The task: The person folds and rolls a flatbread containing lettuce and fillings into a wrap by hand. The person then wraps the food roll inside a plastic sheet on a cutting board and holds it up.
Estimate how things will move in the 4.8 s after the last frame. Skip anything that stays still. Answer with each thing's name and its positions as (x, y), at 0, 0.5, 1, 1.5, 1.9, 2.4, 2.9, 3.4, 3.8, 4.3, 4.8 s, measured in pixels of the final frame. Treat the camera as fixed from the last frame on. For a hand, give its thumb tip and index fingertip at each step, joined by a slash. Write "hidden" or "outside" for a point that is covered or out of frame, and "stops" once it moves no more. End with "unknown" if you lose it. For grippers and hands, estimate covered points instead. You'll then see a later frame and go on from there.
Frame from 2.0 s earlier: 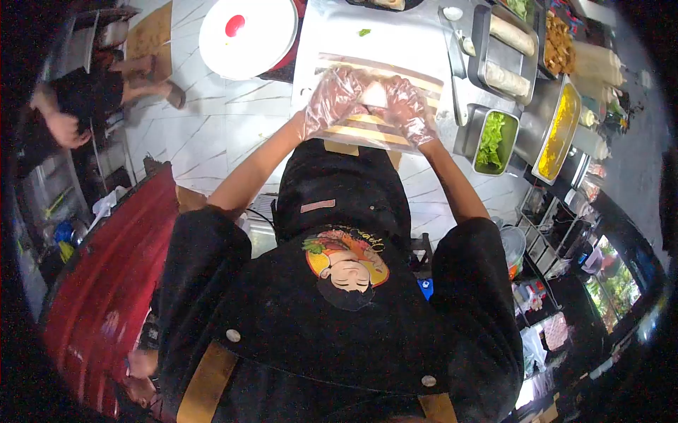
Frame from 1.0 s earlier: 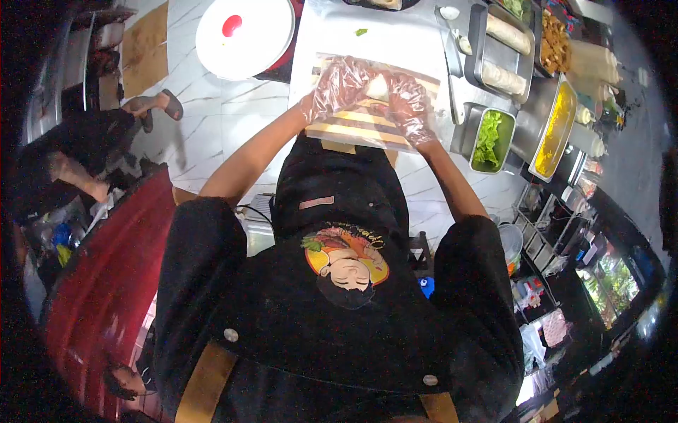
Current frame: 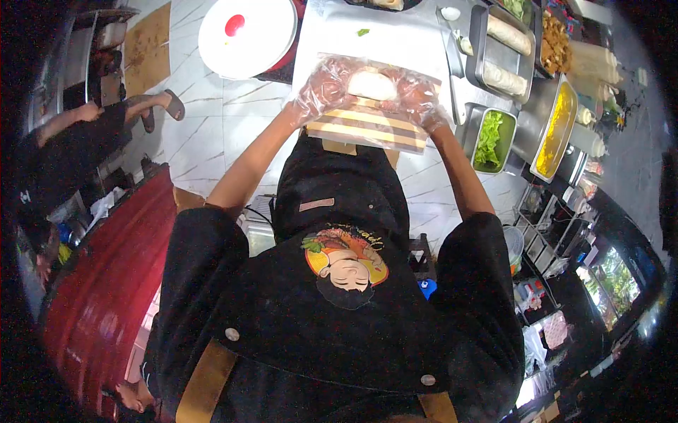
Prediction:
rolled flatbread wrap: (372, 85) (362, 87) (376, 90) (378, 93) (375, 90) (379, 92) (377, 100) (380, 97) (377, 97) (379, 97) (373, 95)
small lettuce scrap: (363, 32) (363, 32) (363, 32) (363, 32) (363, 32) (363, 32) (363, 32) (363, 32) (363, 32) (363, 32) (371, 43)
left hand: (358, 99)/(363, 65) (345, 106)/(329, 72) (351, 89)/(339, 71) (350, 84)/(348, 65) (346, 86)/(339, 68) (349, 79)/(341, 67) (347, 86)/(341, 79) (348, 83)/(338, 78) (344, 85)/(341, 77) (344, 84)/(337, 75) (348, 85)/(345, 78)
right hand: (378, 106)/(384, 74) (375, 109)/(383, 75) (409, 108)/(425, 89) (395, 110)/(400, 85) (395, 104)/(398, 83) (393, 106)/(397, 84) (391, 117)/(395, 92) (395, 124)/(406, 92) (398, 116)/(412, 93) (412, 105)/(421, 85) (370, 46)/(366, 43)

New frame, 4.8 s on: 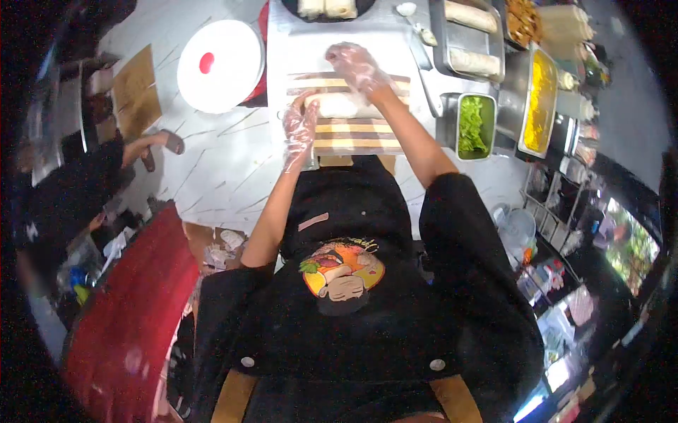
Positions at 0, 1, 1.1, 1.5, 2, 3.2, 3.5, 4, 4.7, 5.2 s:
rolled flatbread wrap: (343, 106) (350, 106) (350, 107) (350, 109) (348, 111) (350, 120) (348, 124) (355, 110) (350, 118) (352, 114)
left hand: (316, 101)/(314, 95) (315, 98)/(313, 94) (317, 98)/(317, 96) (317, 102)/(315, 95) (320, 112)/(313, 99) (318, 121)/(316, 111) (337, 132)/(325, 119) (339, 116)/(336, 109) (337, 119)/(333, 109) (342, 117)/(337, 96)
right hand: (330, 59)/(326, 57) (366, 120)/(375, 97) (371, 119)/(379, 98) (372, 122)/(377, 98) (379, 125)/(377, 99) (366, 130)/(368, 105) unknown

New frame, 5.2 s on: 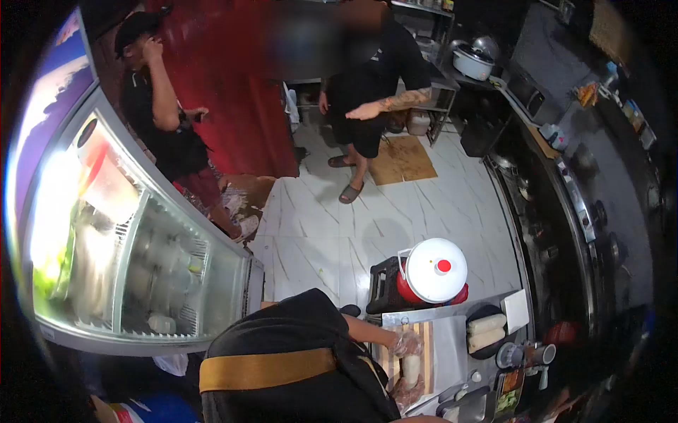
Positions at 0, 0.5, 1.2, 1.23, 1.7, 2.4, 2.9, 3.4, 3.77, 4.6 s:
clear plastic sheet: (407, 366) (407, 366) (395, 367) (394, 366) (404, 366) (413, 365) (419, 363) (418, 362) (417, 361) (415, 353)
left hand: (406, 360)/(421, 354) (402, 355)/(418, 350) (404, 360)/(421, 355) (405, 360)/(422, 356) (405, 362)/(422, 359) (408, 363)/(412, 366) (410, 366)/(414, 365) (409, 360)/(417, 363) (410, 357)/(416, 362) (406, 338)/(413, 334)
right hand: (405, 376)/(419, 374) (404, 381)/(424, 383) (381, 398)/(387, 406) (380, 397)/(386, 405) (396, 402)/(401, 404) (409, 405)/(410, 403) (410, 376)/(419, 376) (415, 373)/(417, 379) (419, 371)/(419, 374) (416, 372)/(420, 367)

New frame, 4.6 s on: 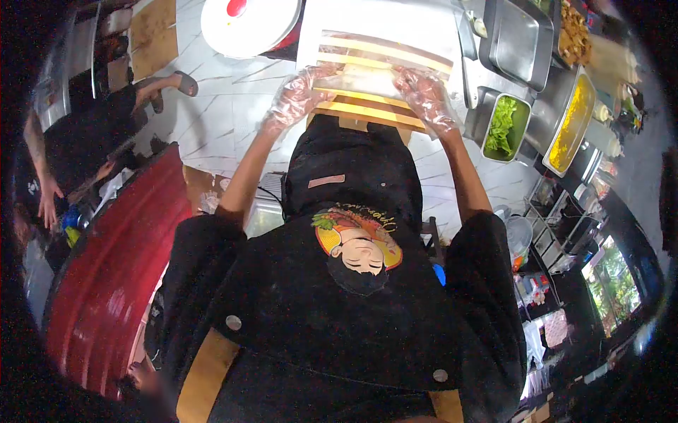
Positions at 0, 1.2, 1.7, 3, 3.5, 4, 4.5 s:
rolled flatbread wrap: (364, 80) (398, 87) (400, 85) stops
clear plastic sheet: (369, 72) (391, 77) (392, 76) (400, 70) stops
left hand: (332, 91)/(331, 73) (393, 96)/(399, 71) (387, 87)/(397, 65) (392, 77)/(403, 65) (388, 80)/(403, 64) stops
right hand: (401, 84)/(399, 70) (425, 98)/(431, 89) (427, 90)/(438, 71) (438, 92)/(443, 94) (434, 90)/(430, 85) (440, 94)/(437, 89) (442, 109)/(447, 98)

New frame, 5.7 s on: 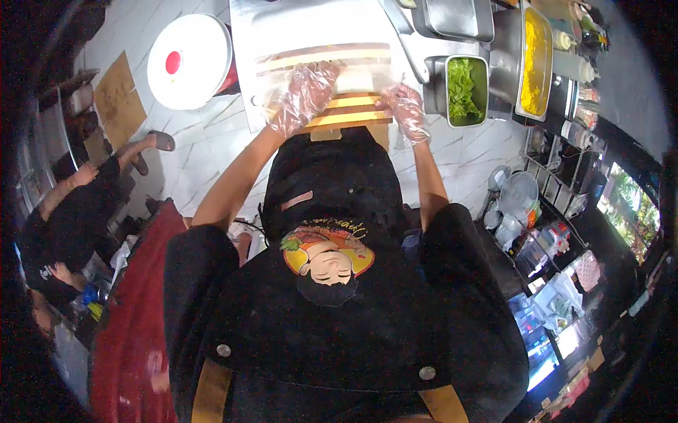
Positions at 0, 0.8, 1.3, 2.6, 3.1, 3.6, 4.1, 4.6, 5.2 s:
right hand: (382, 94)/(385, 92) (385, 92)/(380, 86) (383, 92)/(379, 87) (376, 90)/(394, 71) (379, 93)/(379, 87) (381, 100)/(380, 93) (382, 88)/(384, 85) (397, 90)/(400, 84) (379, 78)/(382, 82)

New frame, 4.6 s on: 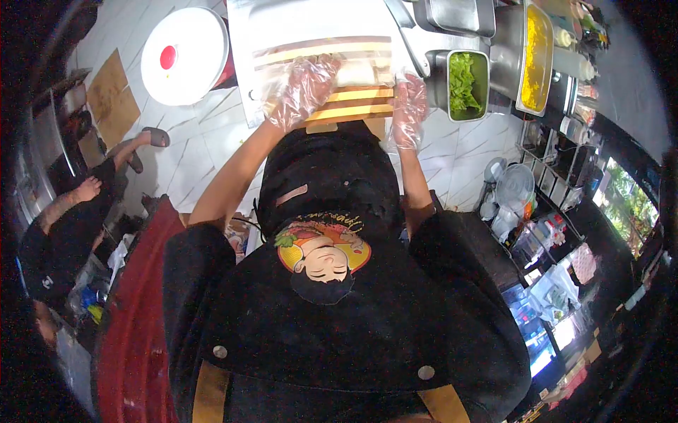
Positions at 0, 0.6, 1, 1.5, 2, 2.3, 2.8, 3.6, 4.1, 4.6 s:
right hand: (398, 83)/(401, 77) (380, 72)/(382, 75) (385, 75)/(385, 75) (375, 85)/(381, 70) (385, 89)/(390, 88) (377, 79)/(384, 78) (386, 80)/(387, 82) (379, 71)/(380, 76) (396, 74)/(402, 68) (380, 66)/(379, 57)

